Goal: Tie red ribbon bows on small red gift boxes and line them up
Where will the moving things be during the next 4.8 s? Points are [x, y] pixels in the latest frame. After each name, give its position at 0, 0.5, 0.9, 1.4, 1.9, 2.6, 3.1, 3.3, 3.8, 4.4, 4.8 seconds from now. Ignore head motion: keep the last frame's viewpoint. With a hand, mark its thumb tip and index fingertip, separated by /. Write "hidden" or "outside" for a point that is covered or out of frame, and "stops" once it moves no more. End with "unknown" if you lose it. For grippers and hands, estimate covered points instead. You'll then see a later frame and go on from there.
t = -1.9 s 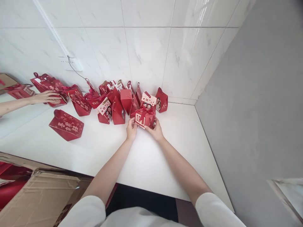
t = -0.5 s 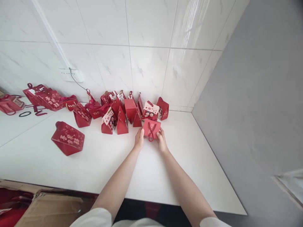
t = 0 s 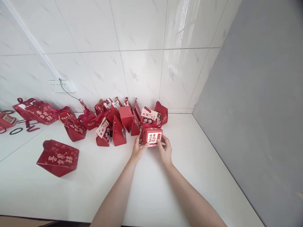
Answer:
red ribboned gift box with double-happiness label: [152, 136] [150, 138] [152, 138] [150, 136] [140, 132] [154, 139] [156, 138] [156, 138] [157, 138] [160, 137] [159, 136]
left hand: [147, 141]/[143, 133] [142, 138]/[145, 136] [143, 139]/[146, 137] [142, 137]/[146, 134] [135, 135]/[150, 137] [142, 138]/[150, 142] [155, 147]/[151, 145] [156, 147]/[152, 145] [147, 139]/[152, 146] [152, 142]/[150, 146] [142, 136]/[144, 136]
right hand: [158, 140]/[160, 135] [157, 140]/[161, 133] [158, 140]/[162, 133] [160, 141]/[164, 132] [169, 137]/[162, 137] [165, 136]/[154, 133] [167, 135]/[155, 134] [168, 135]/[156, 134] [167, 135]/[156, 134] [165, 136]/[155, 136] [163, 138]/[165, 128]

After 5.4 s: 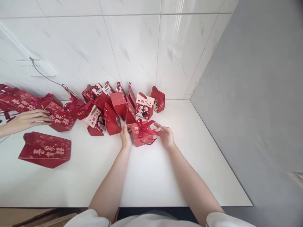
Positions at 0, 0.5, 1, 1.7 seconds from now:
red ribboned gift box with double-happiness label: [143, 133] [144, 136] [148, 141] [136, 147]
left hand: [126, 123]/[130, 129] [125, 121]/[135, 122] [143, 140]/[146, 120] [148, 143]/[137, 122]
right hand: [163, 126]/[157, 130] [172, 121]/[161, 121] [172, 122]/[163, 123] [180, 123]/[172, 123]

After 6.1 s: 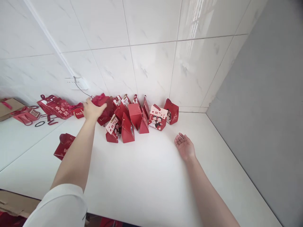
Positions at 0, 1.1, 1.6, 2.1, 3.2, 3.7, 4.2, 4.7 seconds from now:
red ribboned gift box with round gold emblem: [103, 108] [154, 142] [154, 142] [154, 142] [156, 135] [157, 135] [156, 137] [156, 139]
plain red gift pouch with gold strap: [127, 129] [126, 127] [110, 128] hidden [95, 127] stops
red gift pouch with cream flap and cartoon couple: [113, 129] [113, 126] [97, 129] hidden [82, 132] stops
large dark red gift box with gold characters: [65, 147] [65, 147] [65, 147] hidden [80, 149] stops
left hand: [108, 106]/[91, 100] [134, 132]/[115, 126] [115, 133]/[98, 131] unknown
right hand: [184, 135]/[181, 134] [181, 135]/[178, 135] [181, 136]/[179, 135] [181, 135]/[178, 135] [166, 145]/[168, 137] [167, 140]/[166, 146] [166, 145]/[166, 149] [168, 146]/[170, 150]

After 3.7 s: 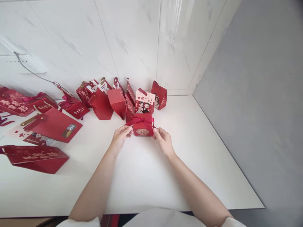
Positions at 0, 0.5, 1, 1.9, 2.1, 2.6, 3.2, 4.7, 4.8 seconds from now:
red ribboned gift box with round gold emblem: [143, 125] [142, 127] [143, 130] [142, 136] [142, 137] [141, 136] [142, 137] [141, 144] [141, 144]
left hand: [132, 128]/[132, 131] [129, 125]/[131, 126] [131, 132]/[131, 141] [137, 136]/[138, 130] [135, 135]/[138, 133] [133, 136]/[136, 134] [137, 135]/[135, 129] [130, 137]/[136, 139] [128, 138]/[131, 143]
right hand: [154, 129]/[154, 135] [154, 135]/[154, 139] [156, 135]/[158, 139] [145, 141]/[145, 148] [145, 141]/[145, 149] [146, 140]/[148, 148] [145, 143]/[146, 151] [145, 148]/[142, 142] [145, 148]/[142, 143]

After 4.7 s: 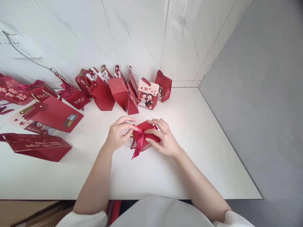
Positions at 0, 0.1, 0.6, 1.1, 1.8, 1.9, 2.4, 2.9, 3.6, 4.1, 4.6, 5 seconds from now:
left hand: [132, 128]/[138, 130] [130, 129]/[134, 134] [137, 136]/[136, 131] [136, 139]/[133, 136] [135, 136]/[133, 139] [135, 133]/[132, 138] [143, 133]/[132, 135] [142, 127]/[138, 128] [147, 135]/[144, 123] [147, 136]/[146, 125] [145, 137]/[146, 127] [146, 134]/[146, 134]
right hand: [147, 140]/[145, 133] [148, 139]/[145, 134] [149, 139]/[144, 134] [150, 139]/[140, 136] [151, 140]/[141, 139] [151, 140]/[141, 139] [150, 140]/[141, 140] [150, 140]/[141, 138] [156, 147]/[159, 153] [159, 150]/[161, 155] [163, 146]/[171, 154] [158, 130]/[156, 131]

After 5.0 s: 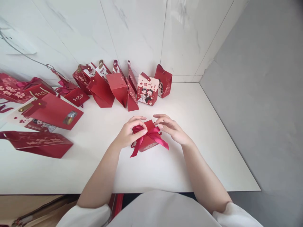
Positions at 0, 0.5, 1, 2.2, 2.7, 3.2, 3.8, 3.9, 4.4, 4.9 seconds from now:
red ribboned gift box with round gold emblem: [147, 136] [149, 138] [151, 144] [151, 144] [152, 144] [152, 140] [151, 140] [150, 139] [148, 139] [145, 132]
left hand: [146, 130]/[146, 130] [150, 137]/[148, 137] [152, 144]/[151, 143] [146, 138]/[150, 139] [149, 136]/[145, 142] [149, 131]/[141, 144] [145, 132]/[142, 137] [144, 134]/[143, 135] [146, 124]/[146, 124] [137, 117]/[139, 121]
right hand: [158, 125]/[156, 127] [155, 131]/[160, 136] [155, 127]/[153, 138] [157, 130]/[159, 140] [158, 131]/[161, 140] [156, 128]/[163, 136] [152, 134]/[147, 134] [155, 130]/[148, 134] [155, 127]/[152, 129] [157, 122]/[153, 125]

